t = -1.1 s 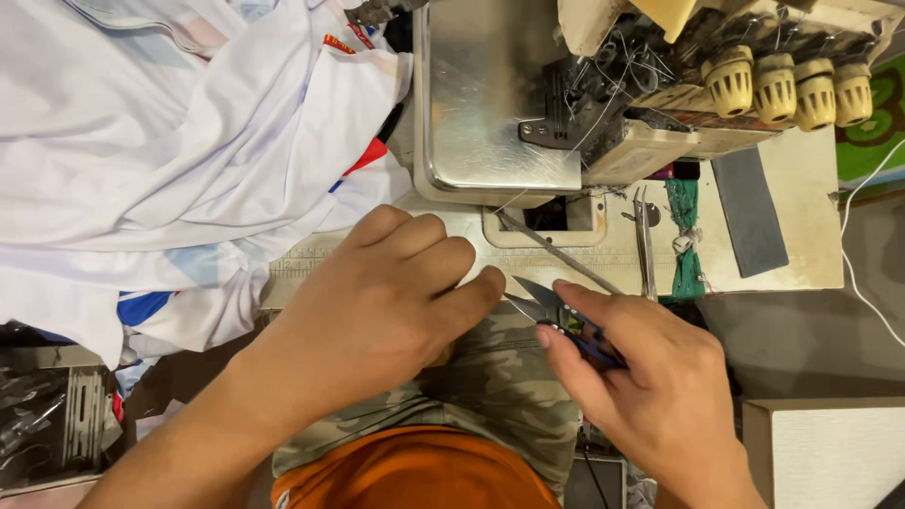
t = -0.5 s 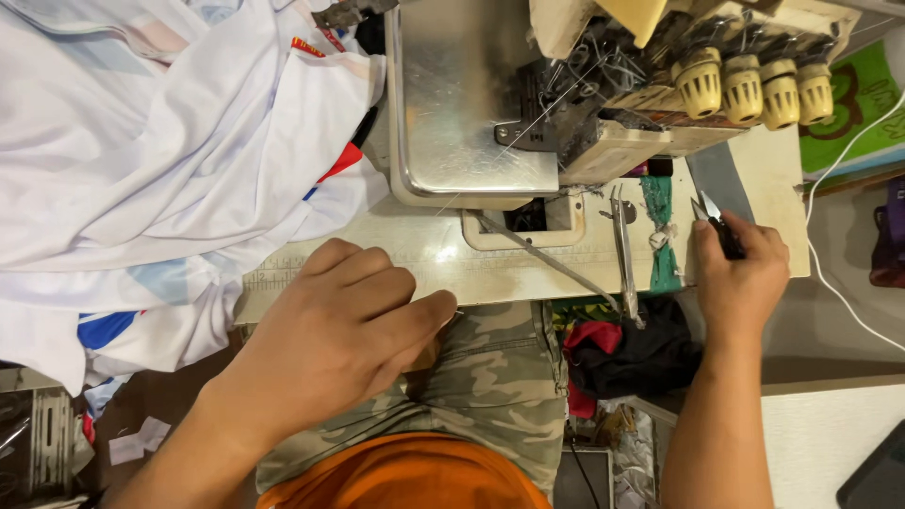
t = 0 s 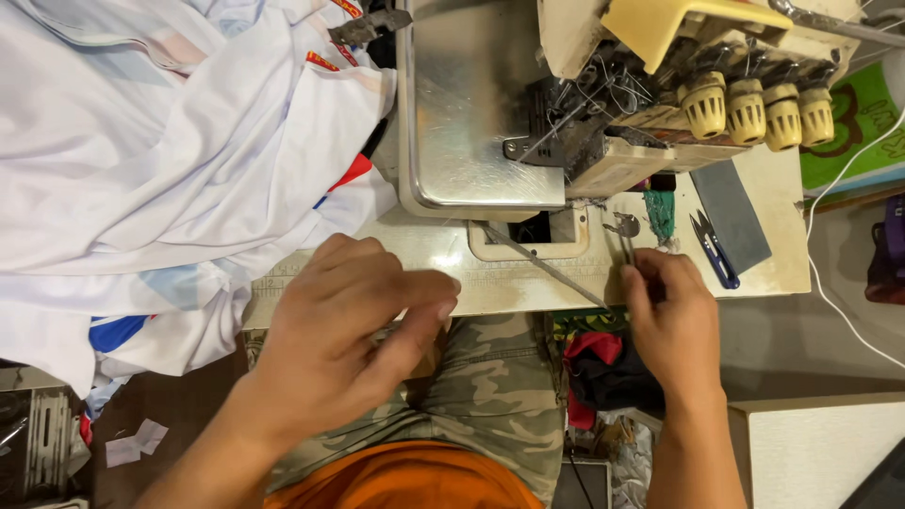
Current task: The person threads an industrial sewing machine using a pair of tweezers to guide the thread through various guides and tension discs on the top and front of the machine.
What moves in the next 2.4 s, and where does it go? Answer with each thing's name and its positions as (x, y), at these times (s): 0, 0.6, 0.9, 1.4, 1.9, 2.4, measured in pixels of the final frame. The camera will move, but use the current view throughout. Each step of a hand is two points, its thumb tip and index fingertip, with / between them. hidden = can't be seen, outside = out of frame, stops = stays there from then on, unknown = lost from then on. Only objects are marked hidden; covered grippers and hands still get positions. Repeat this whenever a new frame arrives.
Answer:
metal tweezers: (628, 257) (521, 413) (500, 408) (495, 393) (491, 388) (599, 200)
white sewing thread: (516, 164) (522, 239) (519, 240) (515, 241) (515, 239) (627, 95)
left hand: (440, 303)/(448, 294) (481, 288)/(488, 279) (476, 297)/(488, 291) (469, 294)/(487, 289) (468, 294)/(491, 285) (327, 123)/(361, 108)
right hand: (633, 274)/(637, 259) (539, 367)/(480, 337) (509, 358)/(472, 371) (502, 351)/(473, 373) (505, 350)/(477, 370) (630, 162)/(602, 152)

